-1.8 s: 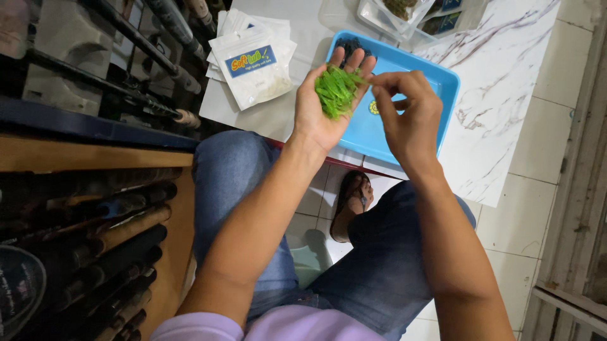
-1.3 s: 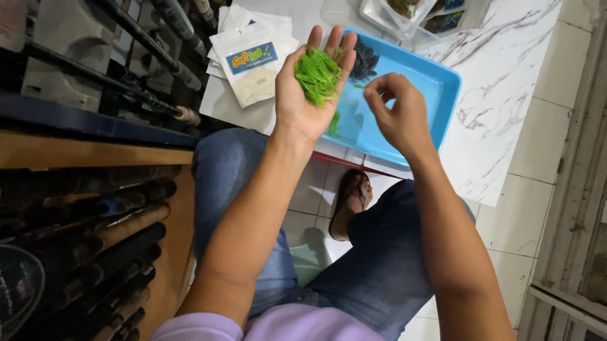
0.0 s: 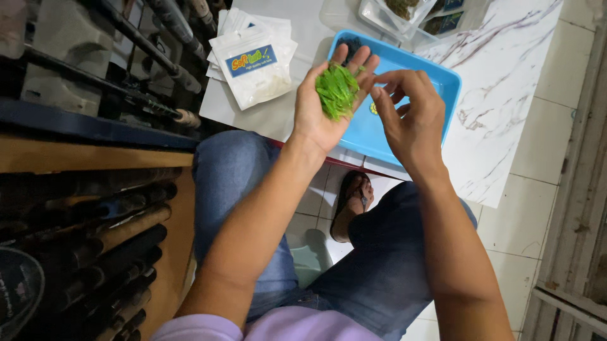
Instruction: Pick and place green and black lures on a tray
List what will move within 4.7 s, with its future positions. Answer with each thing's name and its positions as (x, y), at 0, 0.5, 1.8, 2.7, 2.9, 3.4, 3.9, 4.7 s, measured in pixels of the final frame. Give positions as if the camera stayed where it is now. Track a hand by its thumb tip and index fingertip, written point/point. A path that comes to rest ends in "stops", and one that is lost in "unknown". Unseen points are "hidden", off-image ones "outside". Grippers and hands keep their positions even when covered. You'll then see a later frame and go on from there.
bunch of green lures: (337, 90) (351, 101) (318, 80) (347, 97) (350, 98) (316, 76) (315, 77) (347, 94)
single green lure: hidden hidden hidden hidden (366, 86) (341, 99) hidden hidden
left hand: (329, 62)/(345, 50) (350, 70)/(369, 63) (308, 50)/(321, 35) (343, 71)/(361, 58) (343, 71)/(361, 59) (305, 47)/(317, 29) (304, 48)/(317, 30) (342, 65)/(362, 52)
right hand: (373, 86)/(375, 84) (371, 95)/(373, 92) (349, 105)/(337, 98) (367, 97)/(366, 99) (372, 89)/(370, 93) (348, 101)/(349, 103) (332, 121)/(336, 129) (356, 105)/(364, 102)

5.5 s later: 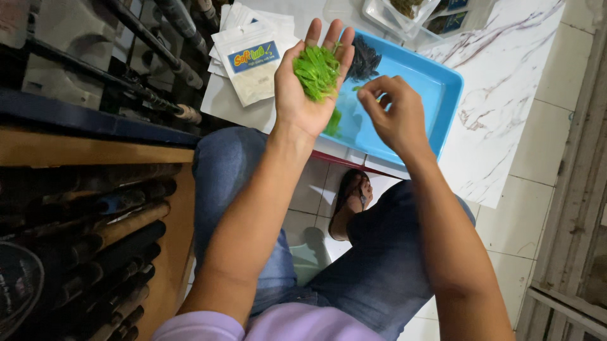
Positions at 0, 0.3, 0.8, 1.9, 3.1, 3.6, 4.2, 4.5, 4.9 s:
bunch of green lures: (317, 71) (317, 73) (319, 73) (359, 95) (322, 73) (338, 78) (359, 93) (360, 94) (365, 97)
single green lure: (358, 88) (339, 108) (338, 118) hidden hidden hidden hidden hidden hidden
single green lure: hidden hidden hidden (390, 79) (330, 129) hidden hidden hidden hidden
left hand: (305, 43)/(317, 24) (305, 44)/(318, 24) (308, 44)/(322, 25) (358, 63)/(383, 51) (313, 43)/(330, 23) (327, 45)/(353, 22) (352, 55)/(390, 42) (354, 57)/(389, 45) (362, 57)/(400, 48)
right hand: (362, 93)/(361, 95) (345, 107)/(345, 109) (342, 120)/(352, 134) (403, 78)/(399, 78) (334, 122)/(340, 122) (387, 87)/(381, 87) (382, 94)/(388, 93) (381, 93)/(390, 80) (387, 101)/(391, 94)

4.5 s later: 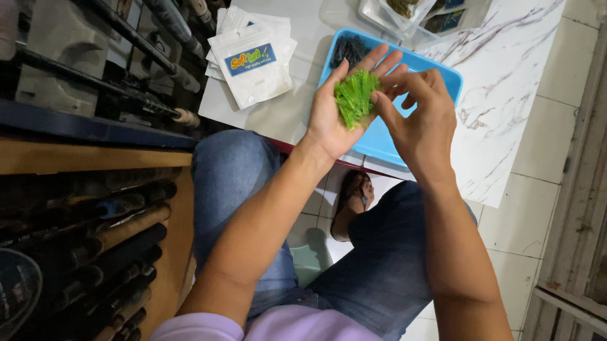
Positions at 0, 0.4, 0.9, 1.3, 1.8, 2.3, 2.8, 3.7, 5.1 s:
bunch of green lures: (356, 97) (360, 100) (336, 86) (315, 76) (332, 82) (356, 100) (337, 85) (319, 76) (324, 76)
single green lure: hidden hidden (401, 70) (332, 130) hidden hidden hidden hidden hidden
left hand: (348, 60)/(384, 47) (356, 60)/(394, 50) (322, 53)/(351, 32) (299, 44)/(324, 19) (318, 46)/(348, 20) (352, 62)/(387, 47) (325, 51)/(351, 29) (304, 42)/(329, 15) (309, 45)/(335, 17)
right hand: (376, 96)/(384, 83) (382, 104)/(386, 97) (392, 78)/(397, 88) (334, 119)/(340, 123) (377, 85)/(378, 97) (368, 102)/(376, 99) (397, 78)/(396, 81) (347, 105)/(342, 99) (395, 85)/(382, 93)

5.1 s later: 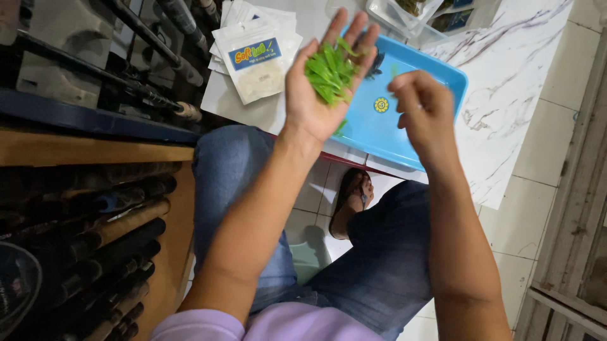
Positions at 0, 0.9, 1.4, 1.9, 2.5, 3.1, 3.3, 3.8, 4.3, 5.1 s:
bunch of green lures: (331, 72) (339, 77) (369, 100) (347, 87) (324, 69) (341, 76) (361, 93) (365, 101) (331, 66) (331, 68)
single green lure: hidden hidden hidden (405, 79) (340, 118) hidden hidden hidden hidden hidden
left hand: (317, 40)/(344, 12) (328, 41)/(358, 19) (370, 65)/(400, 53) (340, 54)/(368, 35) (315, 37)/(340, 9) (333, 40)/(364, 16) (358, 57)/(390, 42) (369, 67)/(399, 55) (322, 33)/(347, 5) (321, 34)/(348, 6)
right hand: (403, 83)/(389, 90) (390, 79)/(390, 93) (396, 86)/(401, 73) (424, 67)/(422, 66) (340, 114)/(340, 115) (396, 75)/(393, 73) (389, 84)/(394, 75) (385, 97)/(386, 95) (395, 81)/(398, 75) (363, 87)/(358, 81)

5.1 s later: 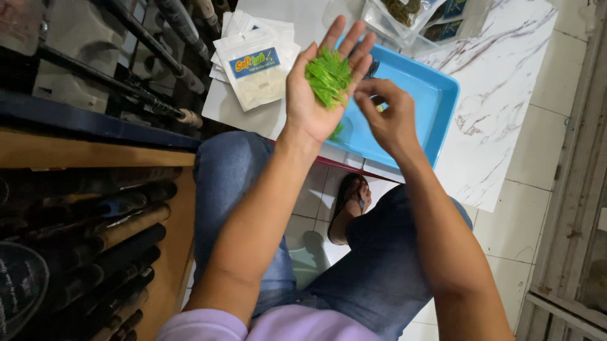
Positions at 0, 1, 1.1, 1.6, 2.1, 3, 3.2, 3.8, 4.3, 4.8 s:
bunch of green lures: (328, 77) (358, 98) (358, 97) (325, 77) (326, 77) (363, 105) (364, 105) (324, 76) (323, 75) (359, 97)
left hand: (319, 44)/(344, 19) (355, 67)/(382, 53) (355, 66)/(381, 51) (313, 45)/(338, 23) (315, 46)/(340, 22) (365, 71)/(394, 61) (367, 72)/(394, 62) (315, 43)/(338, 18) (312, 43)/(336, 17) (356, 63)/(386, 48)
right hand: (359, 94)/(354, 88) (393, 96)/(397, 89) (397, 92)/(402, 86) (394, 90)/(386, 85) (343, 112)/(333, 105) (380, 97)/(386, 98) (387, 94)/(391, 101) (355, 106)/(357, 118) (353, 97)/(348, 117) (389, 89)/(388, 87)

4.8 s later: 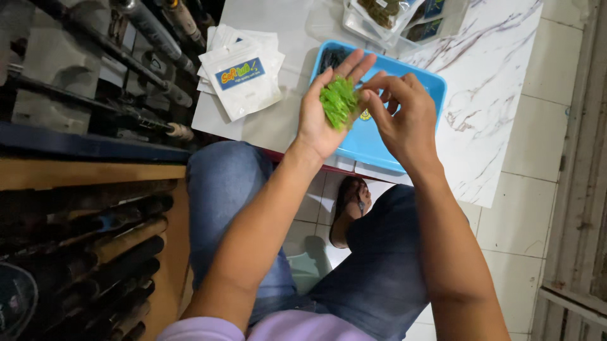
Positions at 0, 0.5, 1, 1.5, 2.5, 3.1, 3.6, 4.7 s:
bunch of green lures: (339, 101) (350, 111) (324, 93) (302, 83) (340, 104) (306, 84) (299, 82) (344, 119)
single green lure: hidden hidden (342, 73) (319, 59) (359, 91) (360, 89) (320, 125) hidden
left hand: (332, 69)/(361, 52) (350, 78)/(379, 65) (316, 60)/(341, 38) (289, 48)/(312, 23) (340, 71)/(366, 59) (296, 52)/(319, 27) (285, 48)/(310, 22) (347, 90)/(369, 78)
right hand: (364, 93)/(363, 91) (372, 96)/(375, 106) (389, 73)/(384, 88) (320, 122)/(330, 134) (365, 97)/(370, 91) (362, 94)/(365, 103) (324, 121)/(325, 135) (372, 112)/(381, 113)

